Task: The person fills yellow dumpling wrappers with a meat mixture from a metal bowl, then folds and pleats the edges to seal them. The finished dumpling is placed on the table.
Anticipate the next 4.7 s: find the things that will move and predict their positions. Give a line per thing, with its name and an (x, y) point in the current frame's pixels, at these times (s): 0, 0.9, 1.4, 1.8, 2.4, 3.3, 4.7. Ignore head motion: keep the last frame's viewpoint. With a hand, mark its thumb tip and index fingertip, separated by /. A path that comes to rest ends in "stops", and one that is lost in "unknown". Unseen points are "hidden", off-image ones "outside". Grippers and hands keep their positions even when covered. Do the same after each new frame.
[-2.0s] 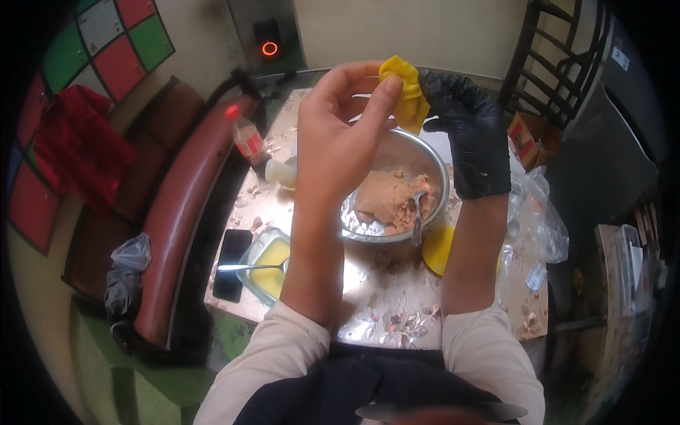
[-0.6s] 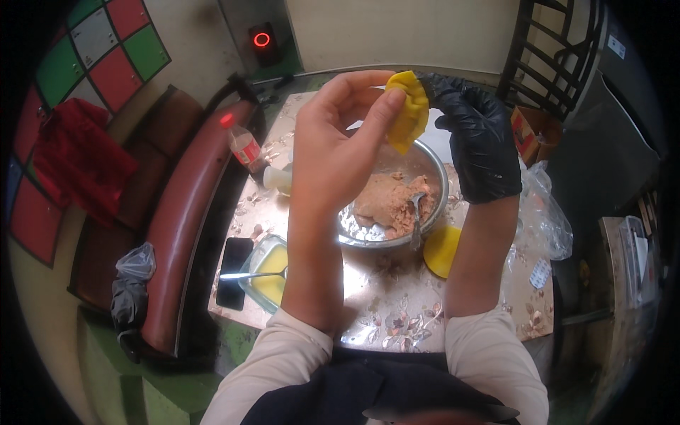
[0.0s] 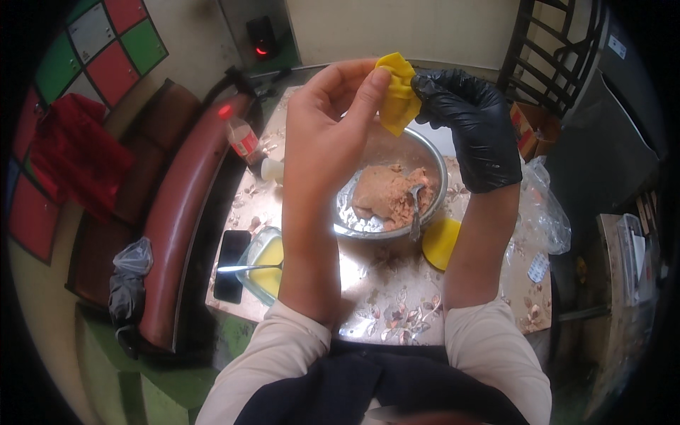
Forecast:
yellow pleated dumpling: (397, 93) (400, 85) (397, 85) (397, 85) (386, 72) (385, 90) (393, 84)
left hand: (394, 75)/(381, 67) (403, 83)/(382, 58) (402, 81)/(380, 58) (406, 84)/(384, 59) (390, 73)/(365, 51) (397, 80)/(388, 71) (392, 66)/(381, 57)

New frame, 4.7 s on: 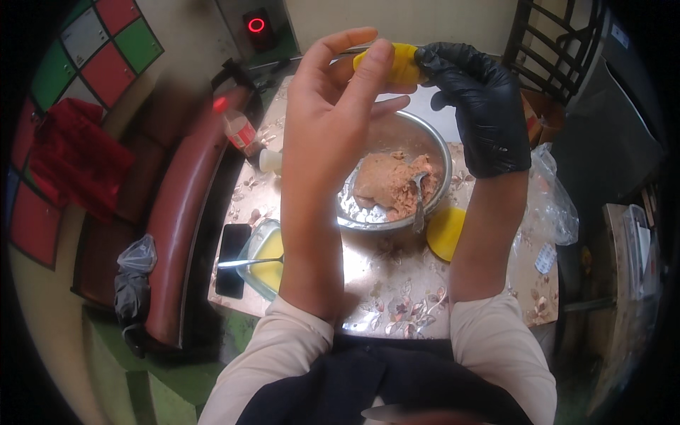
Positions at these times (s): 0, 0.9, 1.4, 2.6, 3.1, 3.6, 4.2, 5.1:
yellow pleated dumpling: (391, 66) (389, 47) (383, 46) (400, 63) (407, 69) (402, 77) (403, 69) (414, 73)
left hand: (388, 45)/(376, 37) (391, 50)/(379, 36) (385, 46)/(369, 34) (418, 82)/(373, 29) (418, 74)/(383, 34) (391, 48)/(385, 48) (386, 49)/(386, 48) (416, 77)/(397, 49)
right hand: (430, 62)/(423, 54) (456, 49)/(433, 40) (431, 62)/(425, 59) (433, 66)/(426, 59) (430, 68)/(427, 58) (424, 68)/(418, 60) (427, 65)/(422, 58) (433, 64)/(427, 54)

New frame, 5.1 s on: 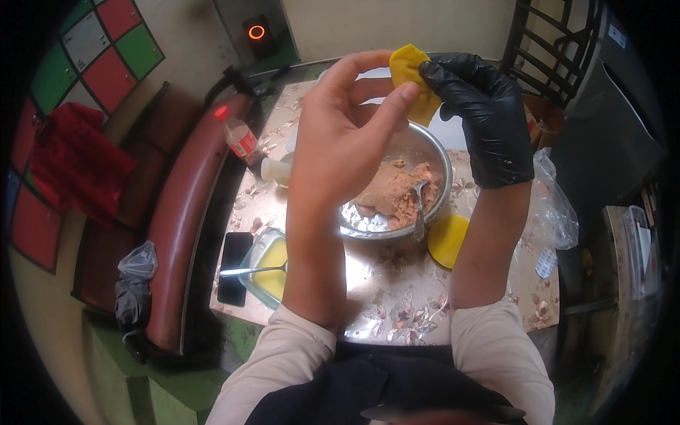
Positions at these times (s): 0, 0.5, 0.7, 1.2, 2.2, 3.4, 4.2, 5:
yellow pleated dumpling: (414, 84) (417, 98) (417, 100) (413, 97) (411, 81) (400, 86) (404, 93) (398, 92)
left hand: (417, 88)/(398, 60) (404, 75)/(393, 65) (398, 75)/(391, 74) (391, 59)/(387, 58) (410, 73)/(388, 53) (403, 75)/(392, 66) (404, 88)/(397, 72) (408, 84)/(395, 65)
right hand: (433, 75)/(428, 64) (424, 82)/(422, 72) (422, 83)/(419, 76) (426, 80)/(423, 69) (442, 67)/(434, 62) (429, 80)/(427, 62) (423, 94)/(422, 67) (425, 91)/(424, 72)

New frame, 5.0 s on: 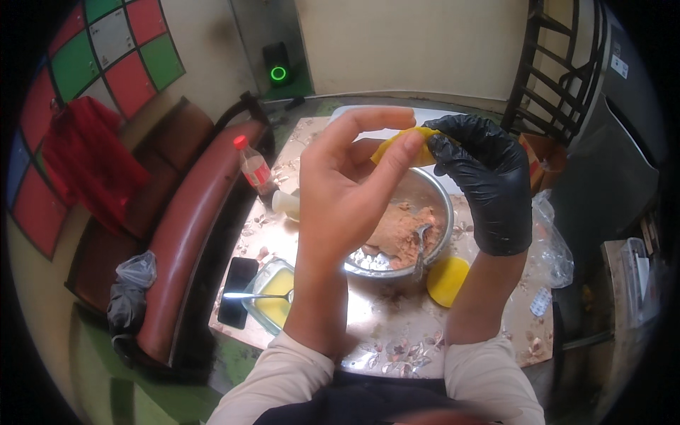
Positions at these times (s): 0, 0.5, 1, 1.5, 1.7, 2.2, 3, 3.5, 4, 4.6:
yellow pleated dumpling: (410, 147) (407, 151) (405, 153) (409, 152) (405, 151) (412, 149) (419, 139) (410, 143) (402, 131) (409, 124)
left hand: (420, 142)/(409, 122) (417, 147)/(413, 133) (418, 145)/(411, 130) (417, 140)/(412, 127) (412, 141)/(407, 128) (404, 118)/(396, 120) (421, 134)/(415, 123) (411, 131)/(408, 127) (387, 116)/(380, 110) (374, 101)/(383, 90)
right hand: (434, 146)/(434, 128) (435, 142)/(434, 132) (434, 150)/(432, 139) (434, 146)/(432, 136) (430, 149)/(429, 136) (428, 145)/(427, 131) (444, 133)/(443, 121) (430, 139)/(431, 126) (449, 129)/(436, 120) (445, 124)/(440, 116)

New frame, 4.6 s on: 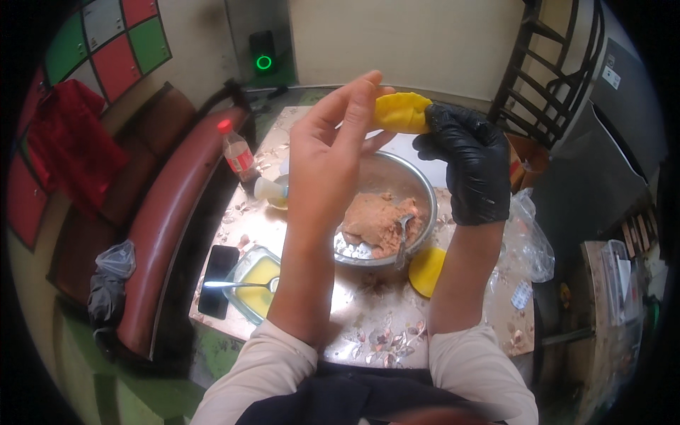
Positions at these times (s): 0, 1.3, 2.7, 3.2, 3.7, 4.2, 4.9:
yellow pleated dumpling: (402, 113) (435, 107) (500, 146) (471, 147) (466, 150) stops
left hand: (371, 87)/(377, 78) (400, 113)/(397, 81) (395, 311)/(402, 302) (386, 309)/(395, 301) (383, 303)/(392, 296) (388, 308)/(394, 294) (395, 301)/(397, 297)
right hand: (436, 115)/(431, 107) (452, 106)/(418, 100) (490, 146)/(494, 146) (467, 153)/(467, 143) (464, 152)/(464, 144) (502, 144)/(500, 138) (439, 297)/(431, 278)

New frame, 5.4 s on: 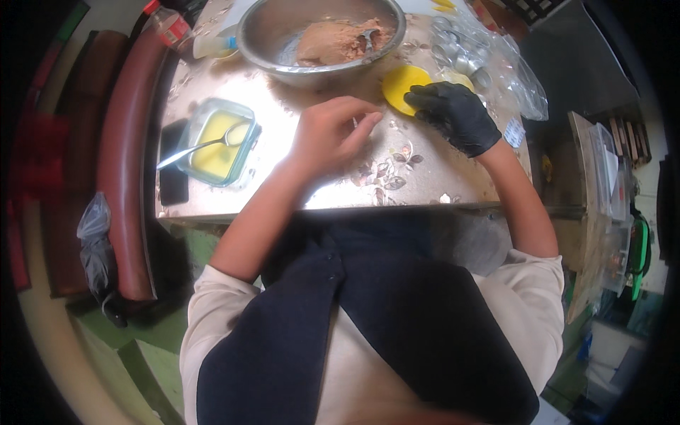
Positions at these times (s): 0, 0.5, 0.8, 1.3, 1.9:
left hand: (374, 122)/(371, 117) (512, 330)/(519, 301) (505, 312)/(510, 293) (373, 160)/(386, 141) (362, 146)/(365, 136)
right hand: (427, 116)/(414, 99) (435, 107)/(423, 90) (433, 109)/(422, 92) (416, 92)/(416, 74) (421, 82)/(416, 66)

